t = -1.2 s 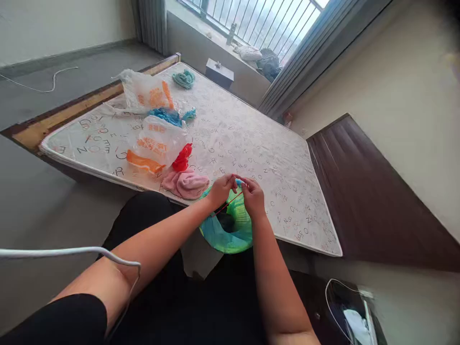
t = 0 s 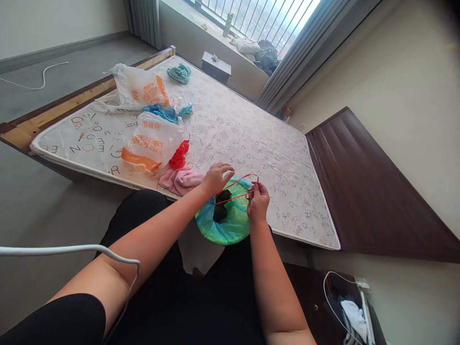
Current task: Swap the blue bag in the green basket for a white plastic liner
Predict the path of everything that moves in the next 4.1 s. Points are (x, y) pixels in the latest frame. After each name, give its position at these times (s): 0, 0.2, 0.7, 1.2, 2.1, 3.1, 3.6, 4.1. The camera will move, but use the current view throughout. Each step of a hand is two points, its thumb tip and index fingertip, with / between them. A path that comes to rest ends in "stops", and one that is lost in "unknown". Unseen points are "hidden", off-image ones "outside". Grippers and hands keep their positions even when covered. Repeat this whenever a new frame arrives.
blue drawstring bag: (225, 215) (227, 212) (235, 214) (234, 214) (234, 220) (239, 198) (245, 196) (250, 193)
green plastic basket: (224, 217) (225, 214) (235, 215) (234, 214) (232, 211) (235, 196) (236, 192) (234, 191)
left hand: (234, 173)/(235, 171) (231, 184)/(231, 176) (235, 183)/(238, 183) (231, 180)/(232, 179) (239, 206)/(243, 206) (217, 183)/(220, 171) (233, 181)/(235, 173) (236, 195)/(236, 186)
right hand: (256, 183)/(253, 183) (260, 185)/(258, 185) (270, 189)/(267, 188) (259, 188)/(258, 189) (249, 189)/(250, 180) (259, 192)/(258, 185) (262, 195)/(263, 184) (243, 203)/(238, 193)

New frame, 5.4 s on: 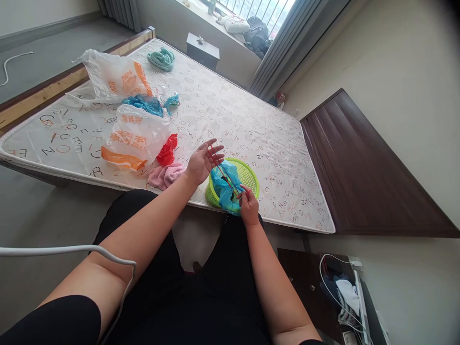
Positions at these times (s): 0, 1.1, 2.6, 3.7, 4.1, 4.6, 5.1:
blue drawstring bag: (228, 187) (235, 200) (237, 199) (231, 203) (231, 200) (233, 202) (234, 204)
left hand: (208, 142)/(216, 140) (242, 172)/(232, 182) (244, 181)/(241, 187) (238, 190)/(239, 191) stops
right hand: (244, 192)/(241, 186) (237, 181)/(236, 181) (246, 184)/(245, 181) (233, 191)/(235, 192) (235, 187)/(240, 193) stops

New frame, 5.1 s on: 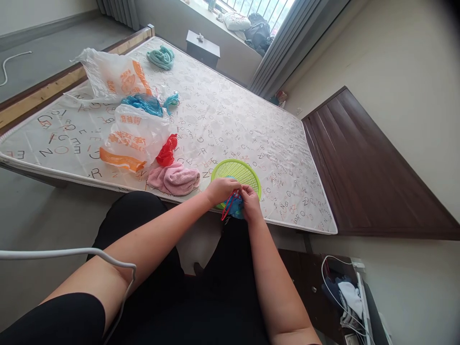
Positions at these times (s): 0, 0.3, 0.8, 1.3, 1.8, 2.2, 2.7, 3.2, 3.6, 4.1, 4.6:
blue drawstring bag: (234, 206) (234, 206) (234, 206) (234, 206) (234, 205) (233, 205) (233, 205) (236, 200) (237, 193) stops
left hand: (237, 190)/(241, 192) (236, 189)/(239, 190) (235, 187)/(238, 189) (235, 187)/(236, 188) (233, 186)/(235, 187) (231, 186)/(233, 187) (231, 185)/(233, 187) (230, 185)/(234, 182) (229, 174)/(231, 176) (227, 169)/(227, 173) (223, 165)/(224, 169)
right hand: (239, 188)/(240, 188) (239, 188)/(241, 187) (239, 188)/(239, 183) (239, 188)/(238, 185) (240, 188)/(238, 186) (237, 187)/(236, 187) (238, 188)/(235, 186) (248, 185)/(252, 186) (265, 185)/(267, 189) (270, 189)/(274, 191) (269, 191)/(273, 188)

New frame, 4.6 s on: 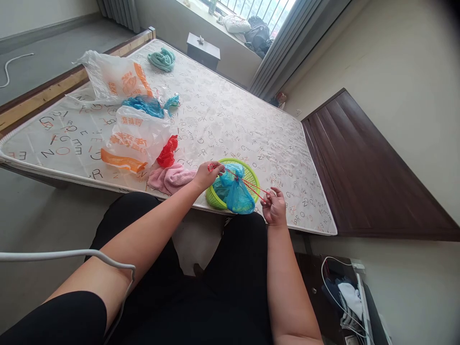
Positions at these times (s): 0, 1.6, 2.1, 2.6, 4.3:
blue drawstring bag: (235, 191) (246, 178) (238, 116) (176, 116) (220, 157)
pink towel: (172, 178) (172, 178) (172, 178) (172, 178) (174, 143)
left hand: (223, 166)/(224, 170) (221, 175)/(221, 168) (218, 181)/(210, 165) (218, 185)/(210, 169) (181, 147)/(182, 138)
right hand: (269, 191)/(273, 189) (272, 160)/(271, 161) (268, 66)/(267, 62) (223, 106)/(217, 101) (260, 216)/(255, 212)

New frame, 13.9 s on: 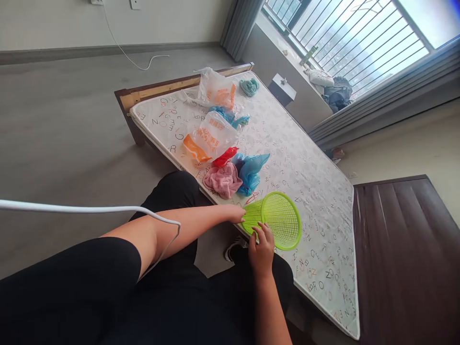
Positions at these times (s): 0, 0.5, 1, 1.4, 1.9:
white plastic bag with orange print: (209, 138) (209, 138) (216, 126) (251, 180) (278, 241)
left hand: (245, 224)/(244, 219) (227, 166)/(229, 163) (219, 148)/(220, 142) (243, 228)/(234, 229) (287, 304)/(295, 256)
right hand: (255, 234)/(252, 228) (294, 283)/(289, 276) (292, 273)/(286, 266) (281, 253)/(279, 245) unknown

